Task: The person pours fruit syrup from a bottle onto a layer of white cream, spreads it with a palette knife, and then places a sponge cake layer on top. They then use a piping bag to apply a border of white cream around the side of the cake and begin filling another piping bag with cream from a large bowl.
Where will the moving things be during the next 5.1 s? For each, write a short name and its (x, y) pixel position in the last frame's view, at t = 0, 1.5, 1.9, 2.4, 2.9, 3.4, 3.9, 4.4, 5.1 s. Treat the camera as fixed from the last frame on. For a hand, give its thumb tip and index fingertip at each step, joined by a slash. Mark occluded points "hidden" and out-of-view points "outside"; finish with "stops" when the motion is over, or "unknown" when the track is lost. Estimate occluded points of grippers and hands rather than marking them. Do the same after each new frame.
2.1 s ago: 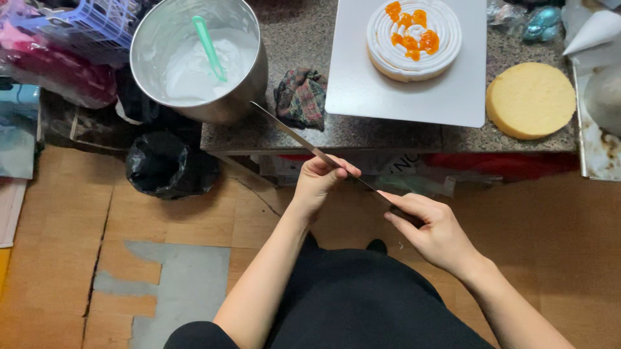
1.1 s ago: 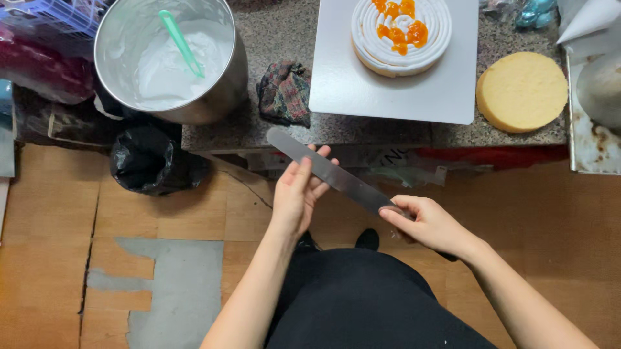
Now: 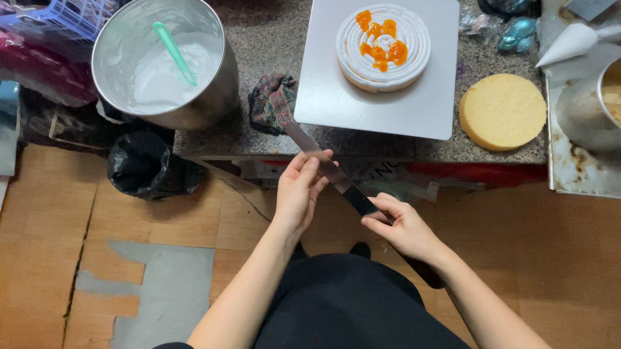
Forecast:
palette knife with wooden handle: (355, 198) (398, 91) (392, 94) (407, 85) (406, 97) (391, 100) (393, 103) (399, 94) (374, 100)
white square cake board with cream-topped cake: (380, 54) (370, 43) (365, 47) (369, 48) (372, 51) stops
left hand: (313, 157)/(323, 151) (291, 69)/(308, 75) (288, 87)/(308, 94) (273, 84)/(298, 92) (276, 88)/(309, 98) (288, 91)/(319, 106) (280, 89)/(315, 97) (278, 82)/(309, 93) (265, 78)/(299, 81)
right hand: (364, 221)/(355, 190) (400, 119)/(412, 104) (397, 119)/(406, 106) (407, 116)/(414, 105) (406, 124)/(415, 114) (395, 129)/(403, 119) (395, 131)/(402, 120) (397, 124)/(406, 112) (376, 127)/(387, 111)

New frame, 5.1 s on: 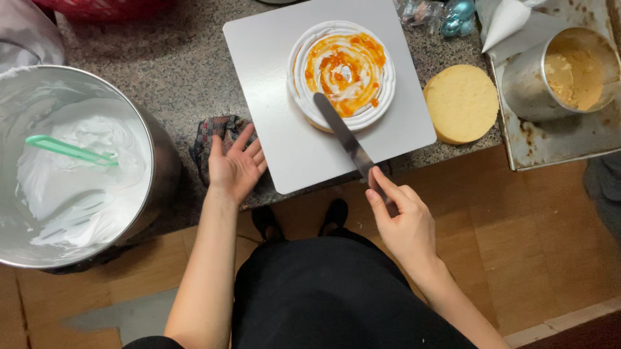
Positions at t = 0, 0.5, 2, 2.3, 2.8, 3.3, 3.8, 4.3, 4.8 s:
palette knife with wooden handle: (361, 160) (358, 157) (537, 121) (519, 142) (557, 167) outside outside (581, 92) (581, 92)
round yellow sponge cake layer: (461, 104) (461, 104) (461, 104) (461, 104) (461, 104) (461, 104) (461, 104) (465, 100) (484, 81)
left hand: (214, 134)/(255, 124) (220, 139)/(261, 131) (258, 154)/(240, 145) (448, 145)/(451, 135) (468, 142)/(469, 121) (461, 130)/(457, 115) (421, 123)/(401, 113) (438, 107)/(432, 114) (462, 83)/(463, 85)
right hand: (370, 193)/(377, 170) (369, 194)/(376, 170) (479, 150)/(486, 129) (477, 167)/(483, 150) (520, 193)/(510, 180) (580, 113)/(587, 95) (566, 77)/(579, 57) (456, 140)/(488, 98) (497, 99)/(509, 80)

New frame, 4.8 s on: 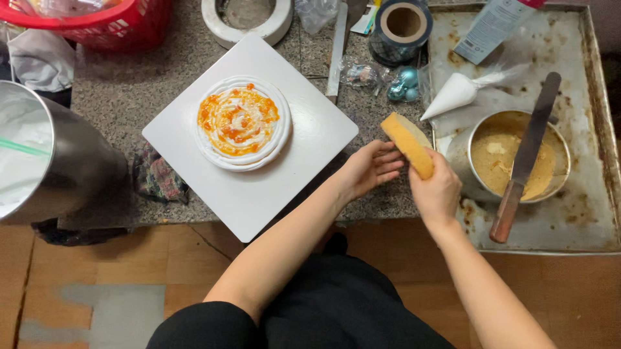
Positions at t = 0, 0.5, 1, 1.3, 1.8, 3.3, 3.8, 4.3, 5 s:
white square cake board with cream-topped cake: (247, 133) (247, 133) (247, 133) (247, 133) (247, 133) (237, 133) (215, 131) (194, 131) (233, 128)
round yellow sponge cake layer: (408, 145) (444, 132) (327, 191) (289, 172) (250, 103) (220, 110) (214, 110) (231, 112) (256, 113)
left hand: (382, 144)/(394, 145) (336, 168)/(353, 163) (207, 195)/(243, 164) (172, 170)/(215, 146) (174, 87)/(198, 81) (170, 125)/(165, 111) (160, 127)/(149, 109) (165, 113)/(168, 101) (175, 216)/(186, 207)
right hand: (413, 166)/(425, 148) (450, 140)/(460, 124) (366, 201)/(372, 182) (317, 178)/(329, 161) (253, 118)/(268, 108) (165, 138)/(177, 105) (164, 123)/(173, 90) (173, 124)/(183, 92) (272, 131)/(281, 116)

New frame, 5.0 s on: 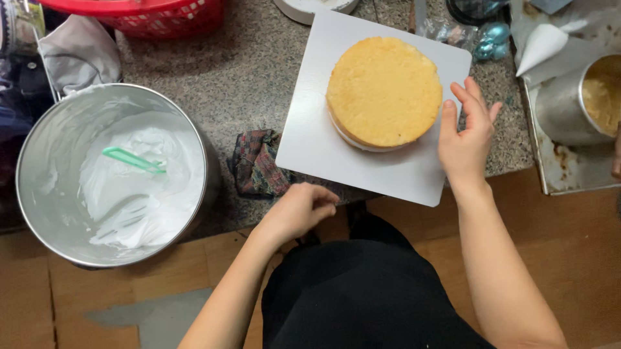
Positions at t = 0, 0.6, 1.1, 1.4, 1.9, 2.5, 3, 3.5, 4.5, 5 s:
white square cake board with cream-topped cake: (375, 110) (371, 106) (389, 107) (391, 108) (393, 111) (403, 106) (449, 104) (431, 95) (389, 109) (373, 108)
round yellow sponge cake layer: (384, 91) (407, 88) (392, 84) (390, 84) (402, 90) (409, 88) (460, 83) (446, 72) (388, 85) (386, 86)
piping bag of white cream: (543, 45) (543, 45) (543, 45) (543, 45) (543, 45) (543, 45) (530, 53) (509, 47) (474, 129) (471, 136)
left hand: (333, 210)/(336, 200) (438, 94)/(428, 55) (428, 87)/(407, 51) (425, 90)/(406, 54) (428, 102)/(415, 64) (419, 113)/(407, 75) (456, 140)/(456, 109) (425, 159)/(420, 130) (417, 93)/(399, 56) (418, 90)/(396, 57)
right hand: (446, 104)/(450, 88) (425, 143)/(454, 118) (416, 150)/(444, 128) (415, 151)/(443, 130) (410, 180)/(437, 152) (445, 166)/(480, 152) (502, 57)/(524, 50) (495, 52)/(536, 42) (436, 134)/(455, 112) (423, 136)/(432, 111)

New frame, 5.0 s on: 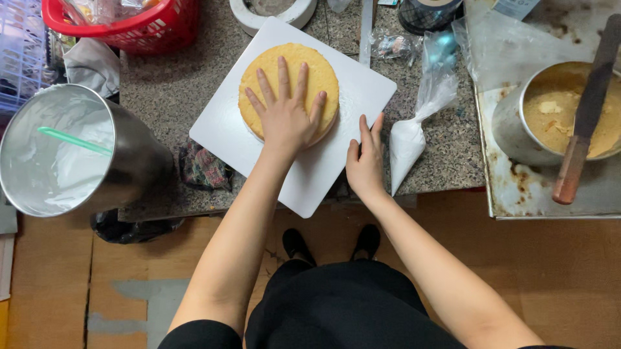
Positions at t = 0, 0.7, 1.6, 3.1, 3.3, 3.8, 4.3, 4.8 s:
white square cake board with cream-topped cake: (292, 114) (288, 121) (270, 128) (277, 118) (277, 118) (277, 118) (274, 123) (282, 122)
round yellow sponge cake layer: (288, 93) (282, 99) (264, 106) (266, 98) (266, 98) (266, 98) (266, 104) (276, 106)
piping bag of white cream: (408, 143) (405, 148) (455, 182) (408, 217) (421, 211) (425, 160) (365, 150) (369, 152)
left hand: (323, 96)/(304, 65) (280, 174)/(245, 160) (323, 199)/(310, 170) (484, 209)/(476, 183) (507, 243)/(519, 203) (352, 205)/(355, 186) (314, 199)/(313, 192) (243, 204)/(256, 185)
right hand: (353, 142)/(364, 117) (406, 127)/(442, 116) (503, 148)/(481, 168) (430, 198)/(427, 181) (497, 187)/(476, 176) (505, 140)/(463, 158) (423, 117)/(395, 142) (424, 115)/(405, 143)

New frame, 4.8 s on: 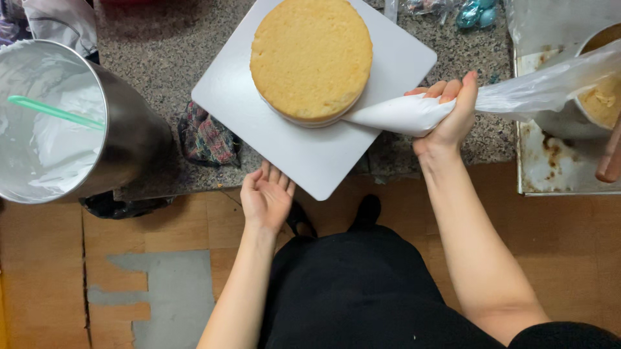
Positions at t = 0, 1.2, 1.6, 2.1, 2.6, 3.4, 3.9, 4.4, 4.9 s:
round yellow sponge cake layer: (311, 57) (299, 65) (301, 62) (303, 59) (310, 61) (307, 67) (302, 68) (307, 62) (315, 63)
piping bag of white cream: (412, 113) (416, 112) (417, 110) (419, 110) (419, 112) (423, 112) (422, 111) (422, 112) (426, 114)
left hand: (262, 171)/(274, 151) (258, 177)/(288, 161) (260, 178)/(295, 161) (231, 178)/(265, 157) (234, 182)/(260, 159) (220, 177)/(256, 151) (251, 183)/(283, 164) (244, 176)/(286, 159) (221, 189)/(238, 164)
right hand: (476, 72)/(450, 104) (474, 69)/(451, 103) (477, 68)/(454, 99) (478, 66)/(457, 99) (478, 63)/(458, 97) (483, 62)/(464, 96) (482, 63)/(463, 97) (483, 64)/(463, 99) (487, 62)/(468, 99)

